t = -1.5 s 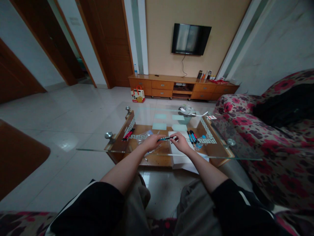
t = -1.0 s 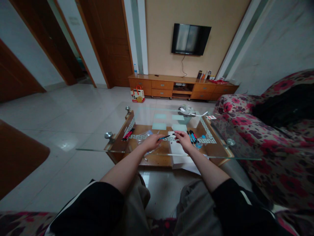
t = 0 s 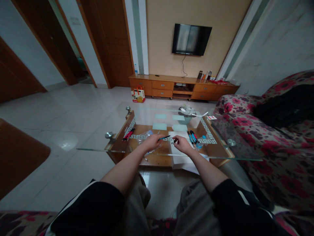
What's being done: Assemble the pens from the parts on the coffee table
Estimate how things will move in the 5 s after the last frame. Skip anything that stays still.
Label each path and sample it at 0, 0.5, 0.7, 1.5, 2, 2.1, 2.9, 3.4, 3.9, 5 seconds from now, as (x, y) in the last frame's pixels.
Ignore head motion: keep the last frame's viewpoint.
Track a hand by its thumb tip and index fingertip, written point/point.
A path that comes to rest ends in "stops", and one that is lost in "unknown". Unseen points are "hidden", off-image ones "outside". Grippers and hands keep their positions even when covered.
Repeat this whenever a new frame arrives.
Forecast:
right hand: (175, 144)/(173, 139) (176, 144)/(172, 140) (176, 144)/(172, 140) (170, 140)/(170, 142) stops

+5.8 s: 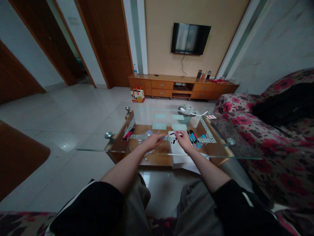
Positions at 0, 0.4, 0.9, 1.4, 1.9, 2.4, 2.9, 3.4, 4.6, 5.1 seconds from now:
black pen grip section: (175, 132) (178, 132) (179, 138) (177, 141) stops
right hand: (175, 132)/(175, 133) (180, 131)/(180, 132) (179, 142)/(177, 140) (178, 143)/(176, 141) (178, 143)/(175, 141) (182, 144)/(177, 137) (175, 137)/(173, 134) (173, 140)/(172, 137) (171, 143)/(171, 142) (171, 143)/(171, 142)

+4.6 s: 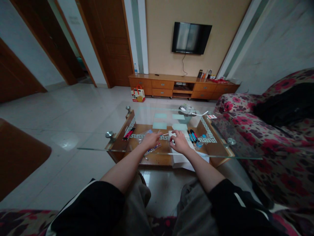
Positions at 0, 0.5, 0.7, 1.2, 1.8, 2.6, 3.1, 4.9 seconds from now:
thin white pen refill: (166, 134) (165, 135) (166, 135) (171, 137) (173, 137) (174, 144) stops
left hand: (159, 138)/(163, 134) (160, 139)/(163, 136) (160, 139)/(163, 135) (162, 141)/(167, 137) (163, 141)/(168, 138) (162, 141)/(165, 138) (162, 140)/(166, 138) (162, 140)/(162, 135)
right hand: (171, 142)/(171, 141) (171, 142)/(172, 141) (173, 138)/(173, 137) (174, 136)/(174, 137) (175, 138)/(175, 140) (183, 146)/(184, 147) (184, 144)/(184, 146) (183, 135)/(183, 136)

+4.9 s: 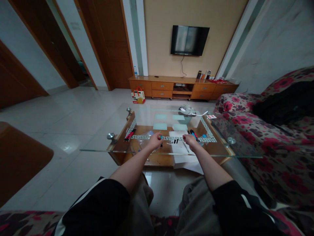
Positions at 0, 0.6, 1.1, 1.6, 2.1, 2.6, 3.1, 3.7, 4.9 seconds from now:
blue pen barrel: (160, 139) (162, 138) (158, 137) (158, 137) (159, 139) (159, 138) (159, 138) (158, 138) (167, 148)
left hand: (163, 140)/(162, 135) (164, 139)/(162, 135) (155, 138)/(157, 137) (155, 140)/(156, 139) (157, 146)/(157, 140) (159, 146)/(160, 141) (160, 149)/(162, 141) (158, 148)/(162, 142) (167, 153)/(169, 149)

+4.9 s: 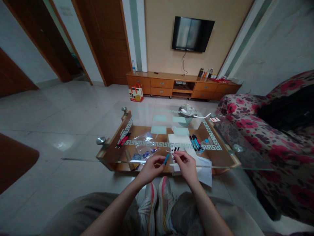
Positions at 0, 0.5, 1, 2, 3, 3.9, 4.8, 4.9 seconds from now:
blue pen barrel: (166, 160) (165, 163) (165, 164) (158, 156) (158, 156) (159, 156) (163, 162) (163, 162)
thin white pen refill: (173, 153) (173, 153) (173, 153) (174, 153) (174, 156) (179, 148) (178, 155) (178, 155)
left hand: (166, 166)/(168, 161) (164, 169)/(167, 164) (164, 169)/(167, 164) (159, 161)/(159, 158) (159, 162)/(159, 158) (159, 162)/(160, 159) (162, 166)/(164, 161) (162, 166)/(164, 161)
right hand: (175, 155)/(175, 153) (172, 158)/(171, 157) (171, 159)/(169, 159) (184, 158)/(181, 155) (184, 159)/(182, 159) (184, 154)/(186, 152) (187, 153)/(189, 150) (186, 153)/(187, 150)

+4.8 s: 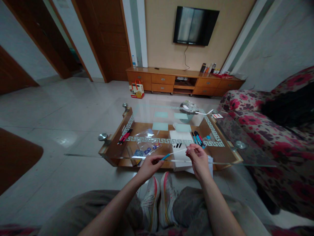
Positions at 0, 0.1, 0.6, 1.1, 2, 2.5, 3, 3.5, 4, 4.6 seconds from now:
blue pen barrel: (165, 158) (165, 158) (167, 161) (167, 161) (168, 172) (166, 170) (162, 164) (163, 164) (162, 164) (160, 163)
thin white pen refill: (180, 151) (180, 151) (178, 154) (175, 156) (166, 160) (166, 159) (161, 153) (162, 154) (161, 154) (159, 153)
left hand: (164, 162)/(166, 157) (164, 161)/(166, 157) (166, 164)/(169, 160) (166, 164)/(168, 163) (173, 175)/(174, 165) (171, 171)/(171, 161) (166, 163)/(166, 159) (167, 164)/(166, 160) (166, 164)/(165, 160) (165, 162)/(164, 159)
right hand: (189, 149)/(191, 146) (189, 149)/(190, 146) (181, 152)/(182, 150) (179, 153)/(181, 149) (167, 162)/(168, 156) (167, 161)/(170, 160) (174, 157)/(172, 154) (173, 156)/(172, 146) (173, 157)/(170, 149) (168, 162)/(164, 154)

